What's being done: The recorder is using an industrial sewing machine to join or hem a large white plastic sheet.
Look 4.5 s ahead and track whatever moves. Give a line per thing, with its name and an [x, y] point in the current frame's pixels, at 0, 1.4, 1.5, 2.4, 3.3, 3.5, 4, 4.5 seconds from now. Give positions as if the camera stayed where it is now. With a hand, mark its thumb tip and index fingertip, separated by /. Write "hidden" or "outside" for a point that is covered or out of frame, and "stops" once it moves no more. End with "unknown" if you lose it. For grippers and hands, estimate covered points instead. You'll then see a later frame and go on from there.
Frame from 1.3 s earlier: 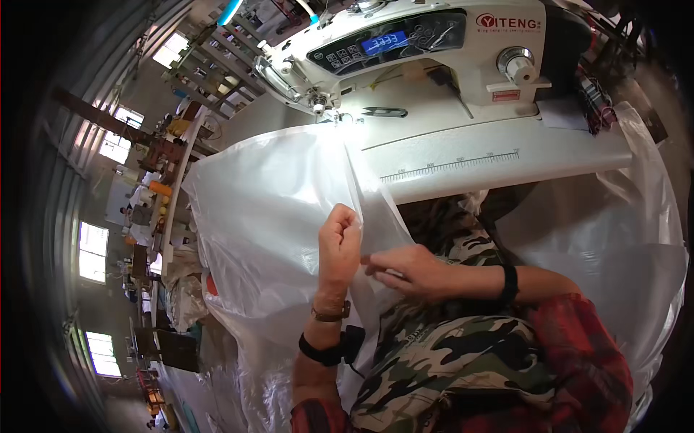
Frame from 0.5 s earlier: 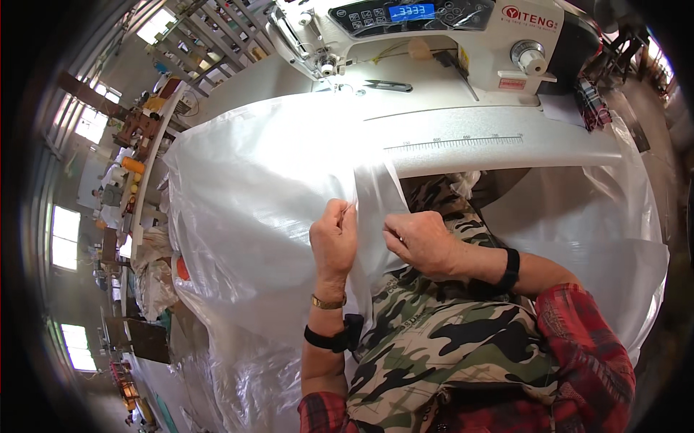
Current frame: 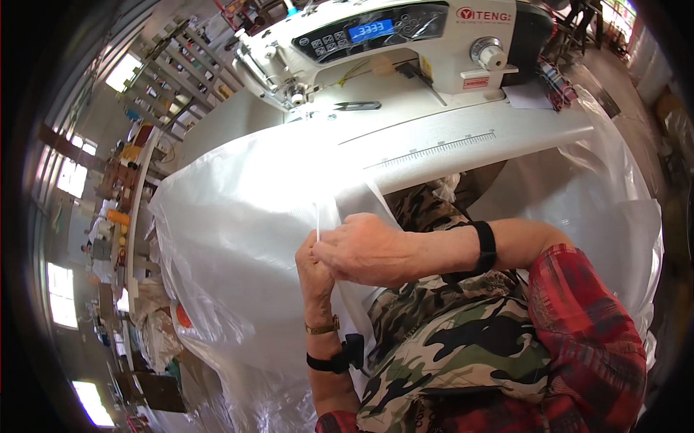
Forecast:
left hand: [334, 240]/[334, 243] [299, 223]/[307, 236] [298, 219]/[306, 231] [306, 219]/[310, 228] [338, 227]/[344, 235] [337, 227]/[342, 236] [334, 222]/[339, 229] [329, 232]/[333, 237]
right hand: [330, 264]/[333, 256] [324, 256]/[321, 248] [314, 264]/[313, 266] [328, 151]/[327, 147] [361, 203]/[369, 186] [382, 222]/[394, 211] [347, 236]/[353, 231] [348, 272]/[355, 263]

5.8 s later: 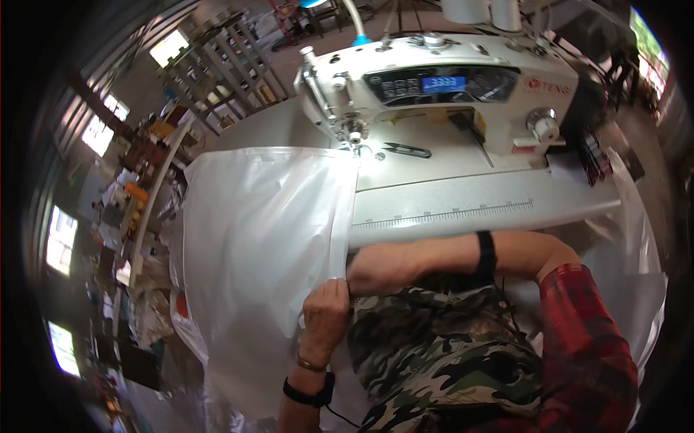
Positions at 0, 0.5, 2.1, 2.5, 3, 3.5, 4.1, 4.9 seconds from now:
large white plastic sheet: [266, 244] [257, 248] [257, 267] [258, 268] [264, 266] [269, 266] [271, 268] [273, 275]
left hand: [339, 293]/[340, 296] [341, 292]/[342, 295] [345, 289]/[345, 291] [346, 293]/[347, 285] [353, 301]/[347, 268] [365, 284]/[353, 270] [348, 279]/[349, 277] [378, 283]/[377, 270]
right hand: [356, 288]/[362, 280] [367, 174]/[366, 167] [372, 179]/[370, 173] [364, 175]/[365, 171] [362, 173]/[360, 174] [372, 175]/[366, 173] [367, 182]/[366, 180] [370, 176]/[361, 177]

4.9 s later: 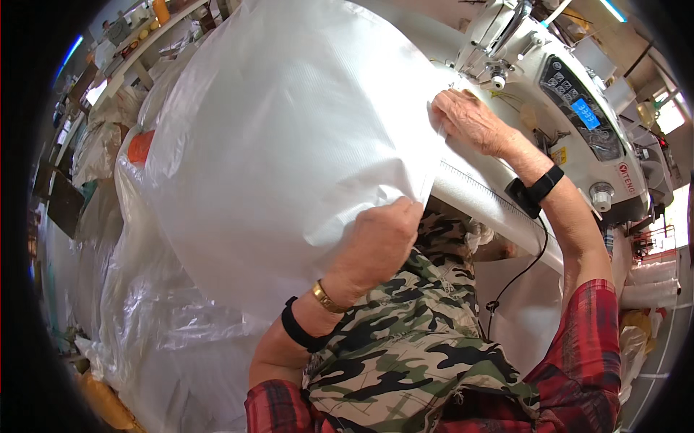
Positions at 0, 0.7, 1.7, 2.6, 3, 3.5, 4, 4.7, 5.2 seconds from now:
large white plastic sheet: [282, 152] [308, 136] [306, 126] [313, 98] [311, 108] [299, 126] [306, 123] [313, 119] [295, 119]
left hand: [410, 226]/[417, 212] [413, 230]/[424, 214] [408, 200]/[416, 188] [426, 111]/[419, 111] [375, 133]/[368, 106] [361, 114]/[349, 91] stops
right hand: [449, 120]/[442, 115] [440, 132]/[447, 115] [436, 119]/[438, 109] [438, 122]/[435, 108] [441, 117]/[441, 104] [378, 219]/[372, 214] [353, 252]/[354, 268] [367, 217]/[353, 220] [334, 206]/[328, 200]

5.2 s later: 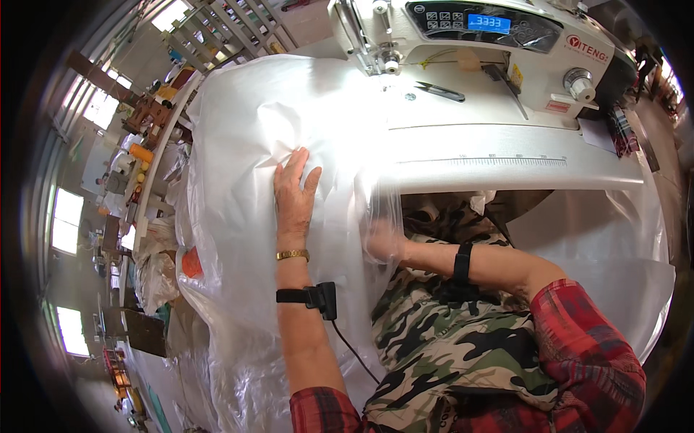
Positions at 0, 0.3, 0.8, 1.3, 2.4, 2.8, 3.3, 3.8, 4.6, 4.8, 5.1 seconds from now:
large white plastic sheet: [282, 195] [286, 194] [314, 197] [305, 206] [322, 215] [324, 216] [325, 217] [315, 223] [290, 218] [289, 204] [288, 209]
left hand: [322, 167]/[307, 152] [321, 166]/[307, 153] [323, 178]/[306, 160] [352, 267]/[329, 249] [412, 298]/[408, 290] [412, 298]/[416, 290] [394, 286]/[392, 287] [416, 284]/[417, 276] [337, 279]/[338, 278] [361, 271]/[354, 268] [383, 292]/[383, 289]
right hand: [354, 240]/[348, 237] [394, 234]/[399, 243] [469, 239]/[470, 254] [428, 257]/[429, 242] [424, 320]/[427, 309] [424, 331]/[427, 319] [458, 247]/[468, 238] [436, 297]/[442, 287] [375, 238]/[374, 237] [324, 279]/[321, 276] [356, 293]/[348, 284]

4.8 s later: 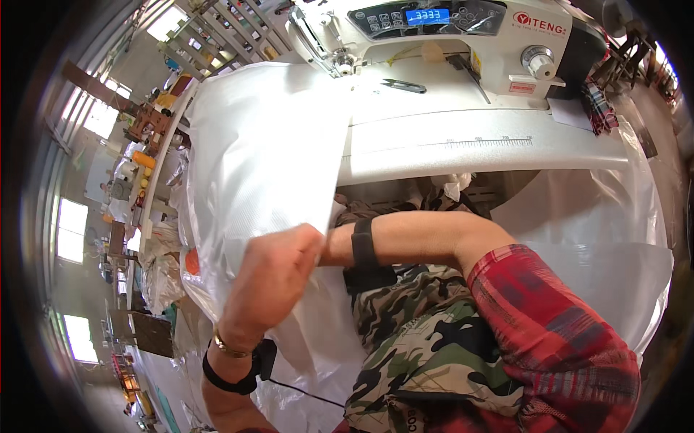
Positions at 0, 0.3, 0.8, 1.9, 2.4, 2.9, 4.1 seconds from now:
large white plastic sheet: [266, 195] [270, 201] [267, 227] [267, 220] [272, 210] [267, 192] [253, 183]
left hand: [316, 246]/[311, 244] [353, 273]/[353, 270] [353, 267]/[345, 248] [327, 252]/[326, 240] [370, 250]/[372, 240] [370, 237]/[368, 241] [349, 127]/[346, 121]
right hand: [306, 264]/[303, 263] [335, 277]/[328, 270] [352, 189]/[350, 182] [351, 166]/[349, 147] [343, 143]/[340, 116] [352, 151]/[359, 122] [356, 128]/[348, 112]

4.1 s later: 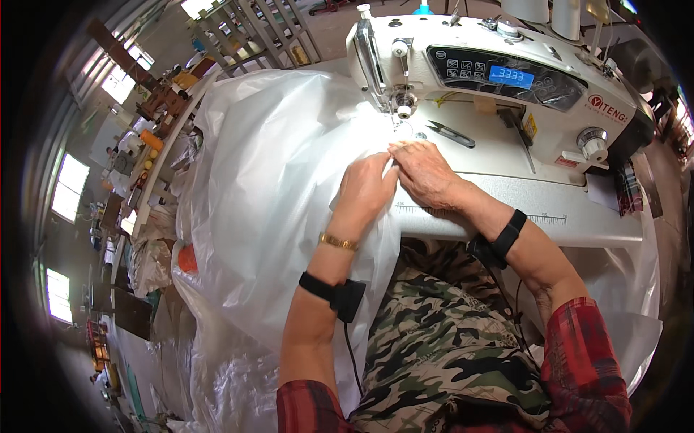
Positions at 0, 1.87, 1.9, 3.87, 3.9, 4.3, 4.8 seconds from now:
large white plastic sheet: [276, 206] [312, 241] [310, 242] [326, 249] [324, 251] [320, 248] [316, 242]
left hand: [394, 168]/[390, 159] [400, 274]/[384, 239] [399, 273]/[384, 244] [382, 302]/[366, 305] [388, 295]/[371, 296] [402, 289]/[404, 288] [390, 291]/[395, 291]
right hand: [398, 169]/[392, 148] [378, 263]/[375, 258] [373, 259]/[370, 253] [408, 349]/[404, 350] [408, 349]/[405, 349] [399, 353]/[404, 351] [392, 360]/[401, 355]

